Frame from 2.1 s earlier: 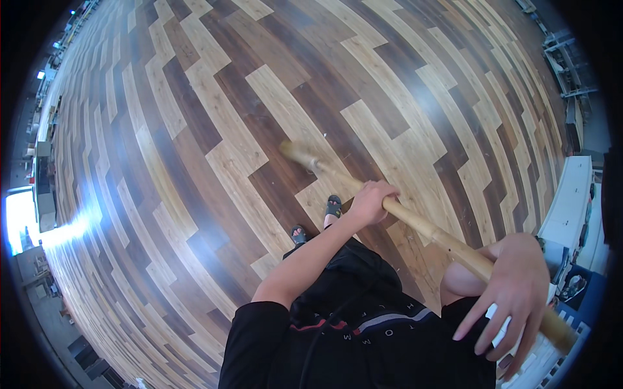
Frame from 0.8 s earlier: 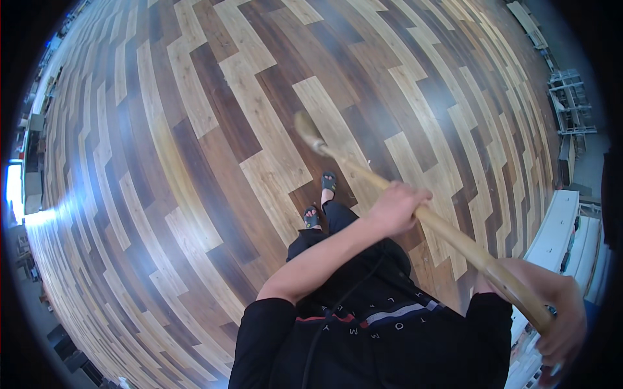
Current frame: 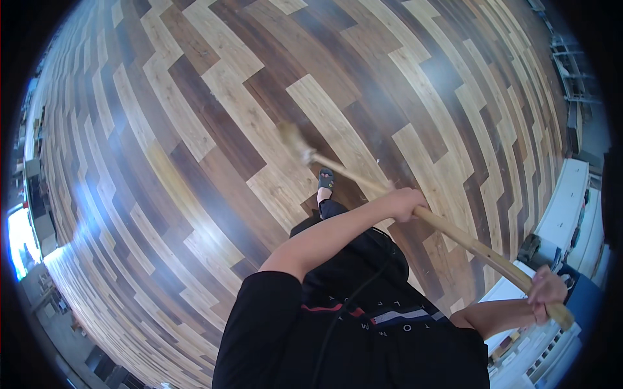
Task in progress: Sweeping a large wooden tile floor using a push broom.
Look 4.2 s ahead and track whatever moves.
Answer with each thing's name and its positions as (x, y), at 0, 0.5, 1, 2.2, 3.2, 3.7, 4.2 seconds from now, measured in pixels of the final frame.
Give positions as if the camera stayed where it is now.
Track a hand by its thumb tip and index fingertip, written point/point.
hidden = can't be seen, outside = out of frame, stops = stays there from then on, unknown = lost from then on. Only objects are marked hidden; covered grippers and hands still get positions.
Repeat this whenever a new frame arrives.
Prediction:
wooden-handled broom: (424, 214) (342, 205) (229, 180) (190, 181) (342, 207) (332, 190) (243, 222)
left hand: (411, 220)/(421, 213) (335, 209)/(349, 195) (239, 190)/(245, 183) (217, 186)/(222, 181) (343, 191)/(357, 176) (363, 185)/(371, 182) (278, 206)/(283, 194)
right hand: (531, 313)/(536, 304) (546, 334)/(540, 309) (273, 210)/(273, 195) (180, 220)/(213, 221) unknown

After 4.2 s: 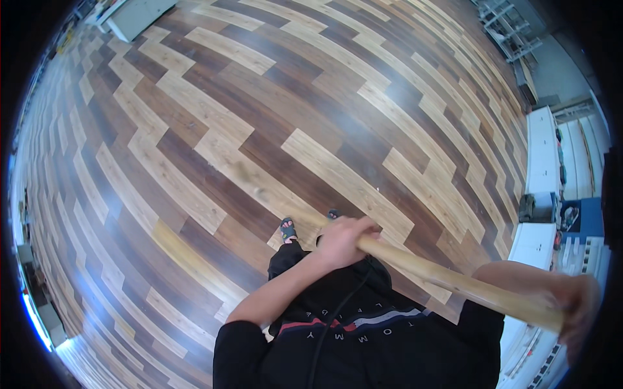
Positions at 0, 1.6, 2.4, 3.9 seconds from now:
wooden-handled broom: (375, 247) (301, 157) (338, 81) (217, 70)
left hand: (365, 237)/(368, 226) (309, 166)/(303, 157) (341, 106)/(346, 99) (218, 88)/(229, 75)
right hand: (571, 333)/(566, 322) (431, 128)/(431, 123) (502, 24)/(492, 37) unknown

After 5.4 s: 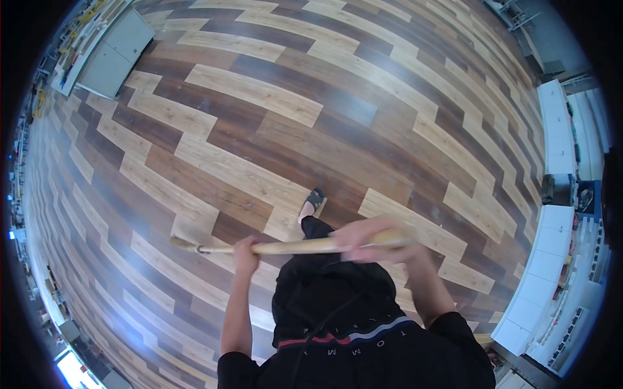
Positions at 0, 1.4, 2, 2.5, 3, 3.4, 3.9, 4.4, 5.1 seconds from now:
wooden-handled broom: (268, 249) (400, 170) (343, 182) (286, 196) (231, 180) (318, 157) (188, 157) (280, 155) (340, 219)
left hand: (257, 248)/(258, 243) (390, 182)/(395, 170) (344, 199)/(357, 191) (304, 200)/(310, 187) (233, 187)/(240, 182) (328, 171)/(340, 163) (189, 171)/(193, 163) (273, 159)/(278, 161) (340, 220)/(350, 217)
right hand: (356, 257)/(353, 255) (592, 217)/(578, 220) (562, 245)/(544, 247) unknown

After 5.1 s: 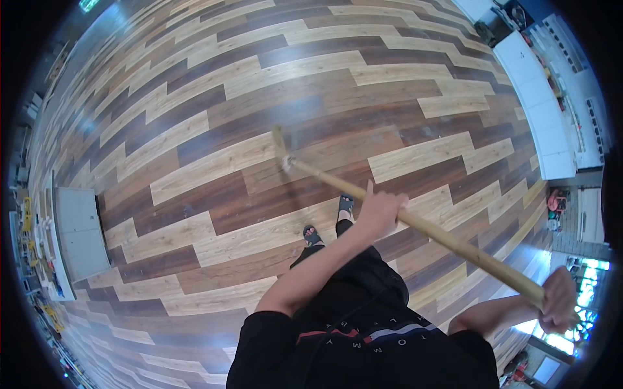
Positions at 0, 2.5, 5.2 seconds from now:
wooden-handled broom: (409, 218) (458, 208) (514, 69)
left hand: (397, 213)/(402, 205) (428, 211)/(424, 206) (510, 73)/(508, 65)
right hand: (561, 331)/(548, 322) (579, 161)/(568, 163) (556, 67)/(549, 54)

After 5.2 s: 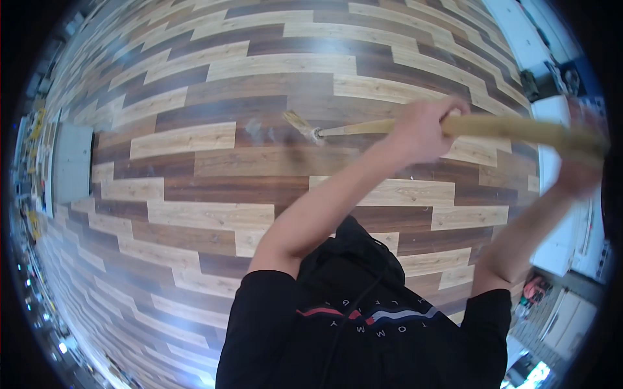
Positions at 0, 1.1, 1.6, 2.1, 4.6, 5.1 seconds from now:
wooden-handled broom: (458, 125) (301, 311) (272, 160) (299, 184) (491, 154) (502, 108)
left hand: (457, 132)/(458, 116) (285, 304)/(289, 302) (49, 124)/(66, 110) unknown
right hand: (578, 157)/(572, 115) (297, 302)/(299, 298) (263, 154)/(267, 146) (306, 192)/(310, 180) (451, 181)/(452, 173) (439, 116)/(440, 104)

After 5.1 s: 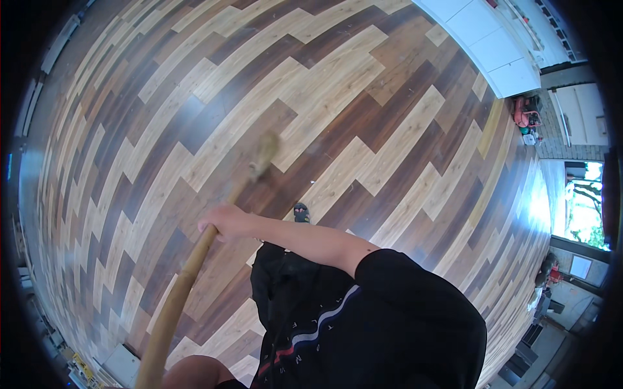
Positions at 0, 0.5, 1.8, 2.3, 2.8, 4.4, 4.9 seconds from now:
wooden-handled broom: (205, 241) (274, 234) (344, 107) (243, 157) (316, 61) (377, 15) (276, 37)
right hand: (218, 237)/(204, 233) (284, 227)/(276, 221) (350, 144)/(345, 138) (261, 151)/(249, 150) (319, 107)/(310, 102) (374, 53)/(370, 49) (294, 38)/(279, 37)

